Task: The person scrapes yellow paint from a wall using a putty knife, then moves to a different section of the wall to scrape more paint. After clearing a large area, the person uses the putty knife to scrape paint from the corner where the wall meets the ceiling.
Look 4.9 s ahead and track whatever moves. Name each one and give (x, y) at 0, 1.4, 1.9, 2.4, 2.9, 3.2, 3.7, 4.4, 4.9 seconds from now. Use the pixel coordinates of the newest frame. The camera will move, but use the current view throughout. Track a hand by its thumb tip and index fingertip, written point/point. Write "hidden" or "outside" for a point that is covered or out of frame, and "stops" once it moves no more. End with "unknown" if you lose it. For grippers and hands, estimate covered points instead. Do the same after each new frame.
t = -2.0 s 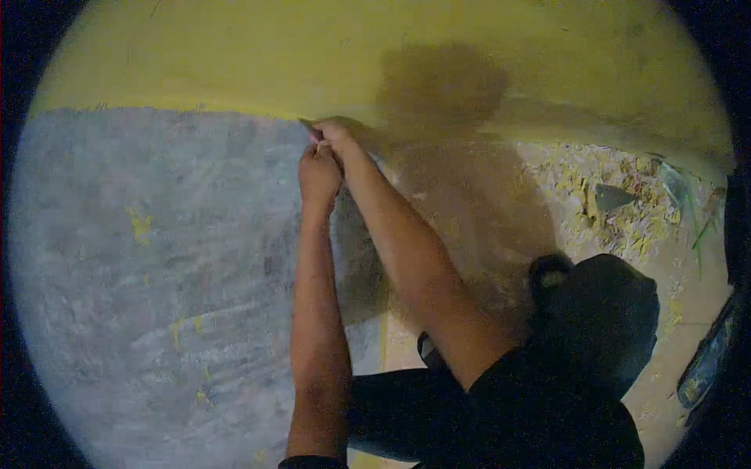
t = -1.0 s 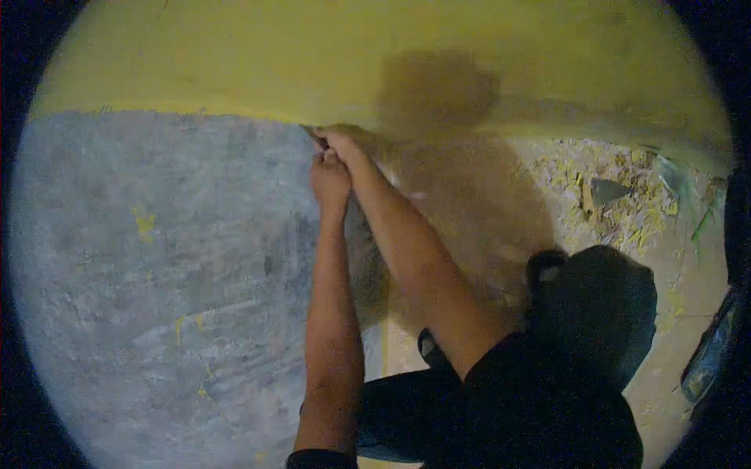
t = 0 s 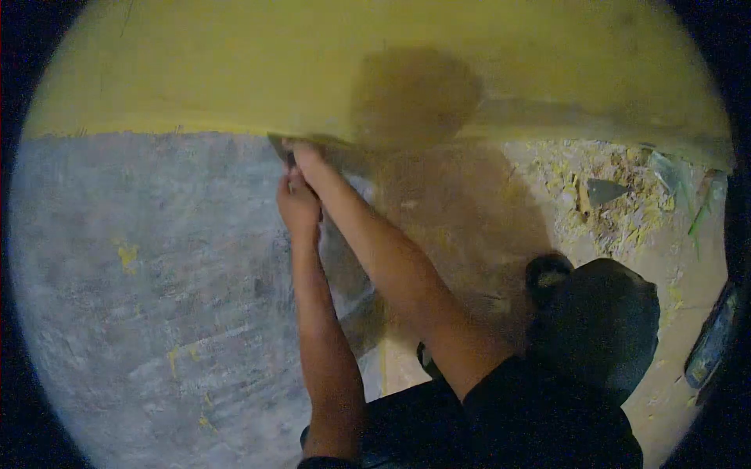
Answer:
putty knife with yellow handle: (287, 157) (283, 155) (293, 169) (322, 164) (322, 170) (316, 170) (260, 170) (254, 144) (256, 147)
left hand: (297, 170)/(305, 174) (294, 165)/(303, 175) (302, 178)/(307, 182) (336, 179)/(333, 180) (329, 177)/(336, 187) (321, 179)/(330, 187) (265, 174)/(285, 192) (262, 155)/(280, 164) (264, 162)/(280, 173)
right hand: (284, 138)/(284, 146) (276, 140)/(285, 136) (286, 164)/(287, 171) (319, 158)/(318, 175) (318, 153)/(315, 168) (308, 158)/(309, 173) (252, 147)/(254, 164) (242, 136)/(243, 154) (250, 126)/(248, 140)

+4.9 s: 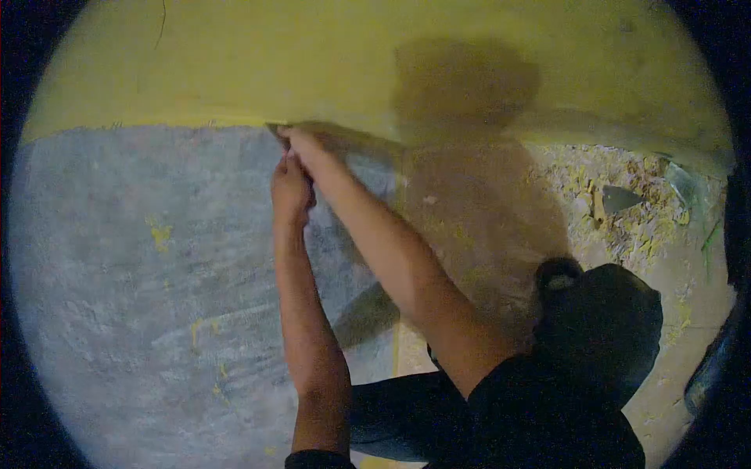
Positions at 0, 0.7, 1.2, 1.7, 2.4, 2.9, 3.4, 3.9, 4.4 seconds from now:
putty knife with yellow handle: (285, 143) (283, 155) (274, 147) (262, 141) (234, 154) (233, 140) (226, 149) (223, 159) (222, 145)
left hand: (292, 157)/(307, 167) (291, 156)/(308, 168) (281, 161)/(297, 173) (267, 153)/(285, 167) (237, 154)/(255, 169) (235, 152)/(250, 169) (230, 159)/(246, 173) (225, 160)/(245, 170) (221, 156)/(238, 165)
right hand: (280, 123)/(278, 136) (277, 131)/(276, 140) (267, 135)/(267, 142) (254, 134)/(257, 137) (224, 122)/(233, 119) (222, 120)/(235, 112) (224, 133)/(239, 123) (219, 133)/(237, 120) (217, 134)/(222, 138)

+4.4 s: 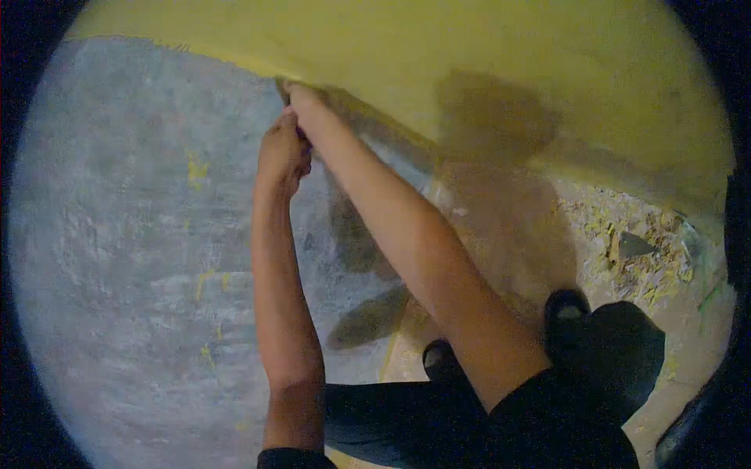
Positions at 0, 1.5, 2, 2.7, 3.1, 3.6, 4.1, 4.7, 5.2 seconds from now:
putty knife with yellow handle: (286, 103) (247, 106) (251, 101) (256, 99) (269, 110) (275, 117) (275, 111) stops
left hand: (290, 110)/(304, 124) (240, 110)/(237, 119) (245, 111)/(245, 124) (254, 115)/(254, 128) (266, 116)/(266, 128) (276, 125)/(275, 137) stops
right hand: (279, 93)/(281, 99) (256, 101)/(258, 89) (258, 92)/(261, 85) (264, 96)/(267, 86) (272, 99)/(275, 90) (281, 104)/(280, 92) (280, 101)/(269, 81) (278, 99)/(279, 89) (281, 96)/(282, 87)

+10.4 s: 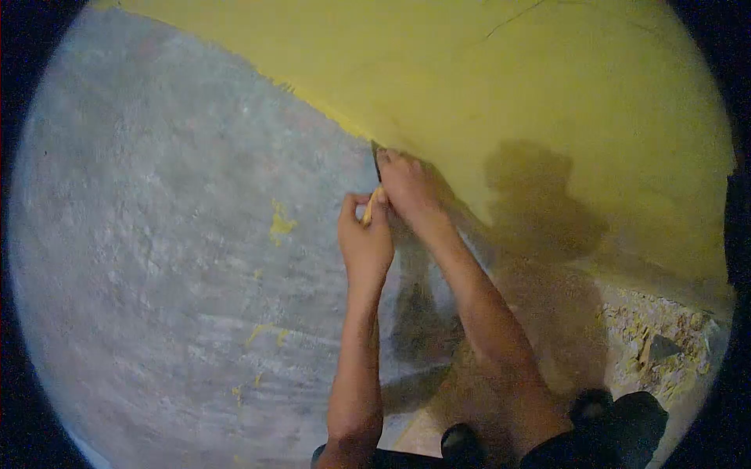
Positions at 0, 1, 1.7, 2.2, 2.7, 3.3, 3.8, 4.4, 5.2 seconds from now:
putty knife with yellow handle: (380, 183) (382, 188) (380, 193) (387, 189) (389, 187) (380, 190) (370, 202) (378, 188) (349, 181)
left hand: (376, 202)/(373, 213) (380, 204)/(379, 219) (379, 204)/(378, 217) (386, 207)/(383, 221) (387, 204)/(385, 219) (382, 203)/(383, 218) (368, 215)/(367, 226) (380, 201)/(375, 213) (354, 192)/(346, 205)
right hand: (384, 178)/(385, 165) (384, 178)/(389, 168) (386, 183)/(389, 170) (393, 189)/(396, 180) (390, 187)/(394, 173) (385, 184)/(387, 170) (376, 196)/(376, 165) (380, 182)/(382, 164) (348, 180)/(354, 165)

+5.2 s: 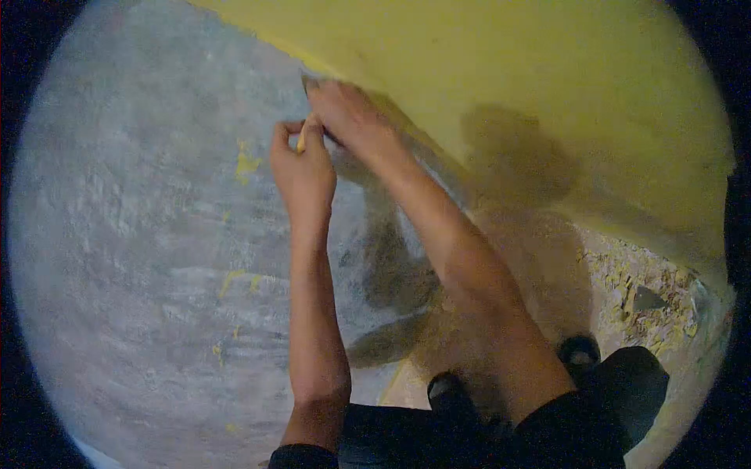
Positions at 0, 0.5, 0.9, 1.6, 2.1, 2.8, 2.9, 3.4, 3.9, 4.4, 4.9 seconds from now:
putty knife with yellow handle: (311, 113) (311, 100) (307, 120) (362, 203) (388, 217) (394, 225) (390, 220) (379, 228) (376, 223) (380, 244) (323, 228)
left hand: (315, 121)/(308, 135) (312, 112)/(308, 127) (304, 130)/(304, 146) (359, 234)/(350, 216) (393, 261)/(376, 229) (392, 255)/(383, 235) (385, 250)/(377, 235) (358, 252)/(368, 249) (347, 246)/(364, 264) (356, 271)/(369, 285) (322, 260)/(316, 243)
right hand: (311, 114)/(317, 98) (315, 104)/(322, 98) (314, 107)/(317, 96) (388, 176)/(390, 172) (398, 201)/(391, 201) (438, 179)/(421, 191) (426, 183)/(410, 190) (393, 196)/(394, 193) (398, 188)/(398, 181) (396, 191)/(393, 195) (333, 214)/(327, 181)

